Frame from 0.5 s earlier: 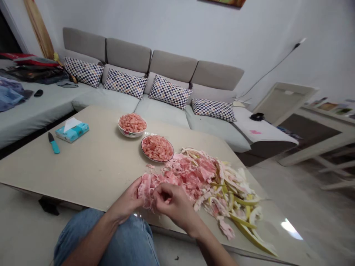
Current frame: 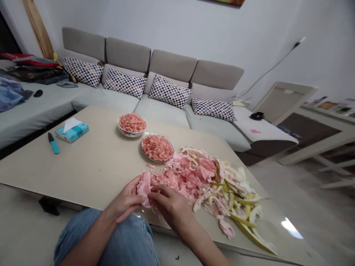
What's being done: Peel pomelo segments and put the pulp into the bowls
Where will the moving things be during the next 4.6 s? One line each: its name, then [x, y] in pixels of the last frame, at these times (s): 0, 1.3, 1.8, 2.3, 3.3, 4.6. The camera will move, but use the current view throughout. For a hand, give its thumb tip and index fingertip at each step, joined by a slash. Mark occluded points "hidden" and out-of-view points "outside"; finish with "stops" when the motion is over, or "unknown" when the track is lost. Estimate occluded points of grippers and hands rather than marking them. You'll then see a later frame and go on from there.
right hand: [154, 198]/[148, 196] [163, 198]/[163, 203] [158, 198]/[154, 200] [167, 190]/[163, 192] [156, 200]/[151, 202] [167, 196]/[166, 189]

